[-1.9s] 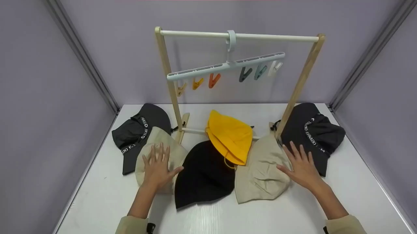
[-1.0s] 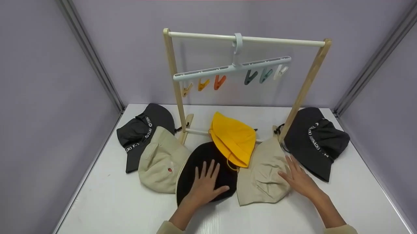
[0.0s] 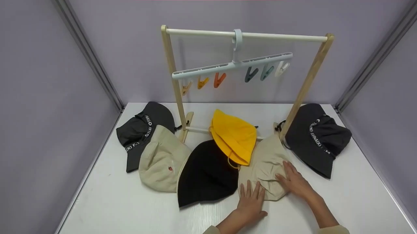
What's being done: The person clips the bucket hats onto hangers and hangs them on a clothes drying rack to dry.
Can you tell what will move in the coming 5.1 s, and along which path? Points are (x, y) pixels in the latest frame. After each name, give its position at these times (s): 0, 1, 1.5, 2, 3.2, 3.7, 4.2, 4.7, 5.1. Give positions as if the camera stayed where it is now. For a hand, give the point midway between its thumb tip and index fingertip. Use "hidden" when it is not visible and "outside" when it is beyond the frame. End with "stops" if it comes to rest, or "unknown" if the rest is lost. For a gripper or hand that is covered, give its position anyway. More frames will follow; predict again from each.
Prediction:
left hand: (265, 201) (258, 193) (257, 187) (253, 181) (265, 169) (262, 164) (261, 161) (262, 159) (263, 153)
right hand: (280, 168) (283, 167) (288, 166) (285, 164) (277, 157) (272, 153) (270, 151) (267, 149) (265, 145)

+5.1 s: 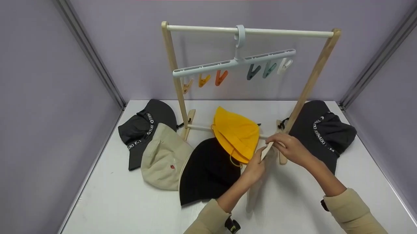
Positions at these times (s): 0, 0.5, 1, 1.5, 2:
beige bucket hat: (264, 164) (264, 166) (266, 155) (268, 150) (267, 149)
left hand: (266, 152) (269, 151) (265, 141) (264, 135) (263, 136)
right hand: (268, 144) (269, 137) (268, 127) (277, 88) (285, 67)

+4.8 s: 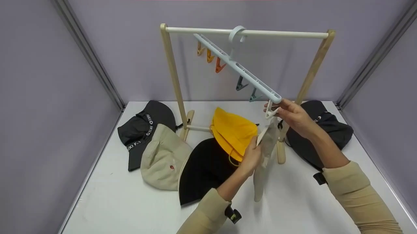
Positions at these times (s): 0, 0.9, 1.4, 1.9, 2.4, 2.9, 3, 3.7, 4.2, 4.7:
beige bucket hat: (265, 154) (264, 152) (263, 152) (265, 151) (266, 149) (267, 147) (268, 147) (264, 141) (263, 143) (266, 137)
left hand: (262, 140) (260, 138) (261, 136) (262, 133) (262, 131) (263, 127) (264, 127) (262, 137) (260, 159) unknown
right hand: (272, 105) (264, 106) (265, 107) (271, 105) (270, 104) (267, 106) (267, 106) (271, 108) (267, 109) (262, 144)

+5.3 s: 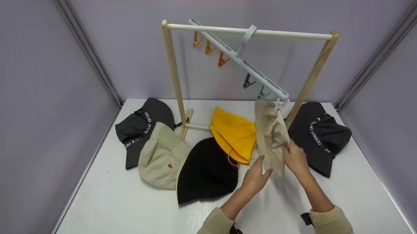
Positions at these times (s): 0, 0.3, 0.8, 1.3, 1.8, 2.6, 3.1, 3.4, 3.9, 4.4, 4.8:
beige bucket hat: (272, 136) (274, 132) (279, 122) (275, 122) (271, 123) stops
left hand: (267, 162) (263, 163) (262, 164) (260, 164) (261, 165) (245, 152) (222, 144) (217, 146) (217, 146) (228, 147) (228, 147)
right hand: (285, 145) (291, 137) (296, 127) (292, 127) (289, 131) (289, 125) (257, 143) (254, 148) (249, 150) stops

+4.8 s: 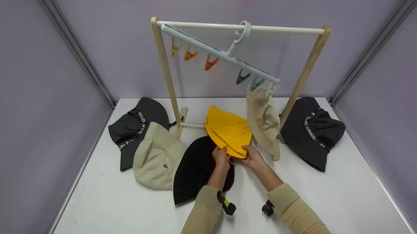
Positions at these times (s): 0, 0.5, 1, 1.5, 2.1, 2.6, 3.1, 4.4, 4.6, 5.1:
yellow bucket hat: (229, 131) (230, 133) (230, 135) (229, 138) (228, 142) (227, 144) (227, 142) (238, 133) (236, 132) (236, 136)
left hand: (223, 145) (225, 142) (226, 144) (224, 149) (224, 153) (216, 153) (239, 156) (241, 152) (242, 150) (242, 132)
right hand: (242, 146) (243, 148) (242, 151) (241, 154) (241, 153) (241, 152) (240, 148) (240, 140) (242, 139) (242, 142)

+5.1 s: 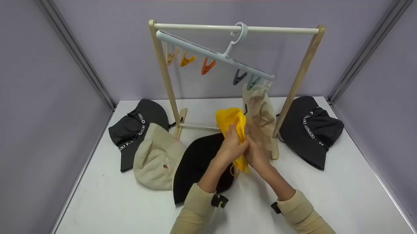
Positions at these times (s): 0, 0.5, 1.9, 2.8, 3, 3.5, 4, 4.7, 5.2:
yellow bucket hat: (235, 135) (231, 139) (234, 147) (236, 148) (236, 148) (238, 150) (238, 149) (244, 143) (243, 142)
left hand: (240, 131) (231, 122) (229, 126) (232, 127) (233, 127) (236, 128) (237, 127) (241, 115) (248, 112)
right hand: (241, 141) (233, 149) (250, 90) (258, 85) (260, 84) (259, 85) (255, 85) stops

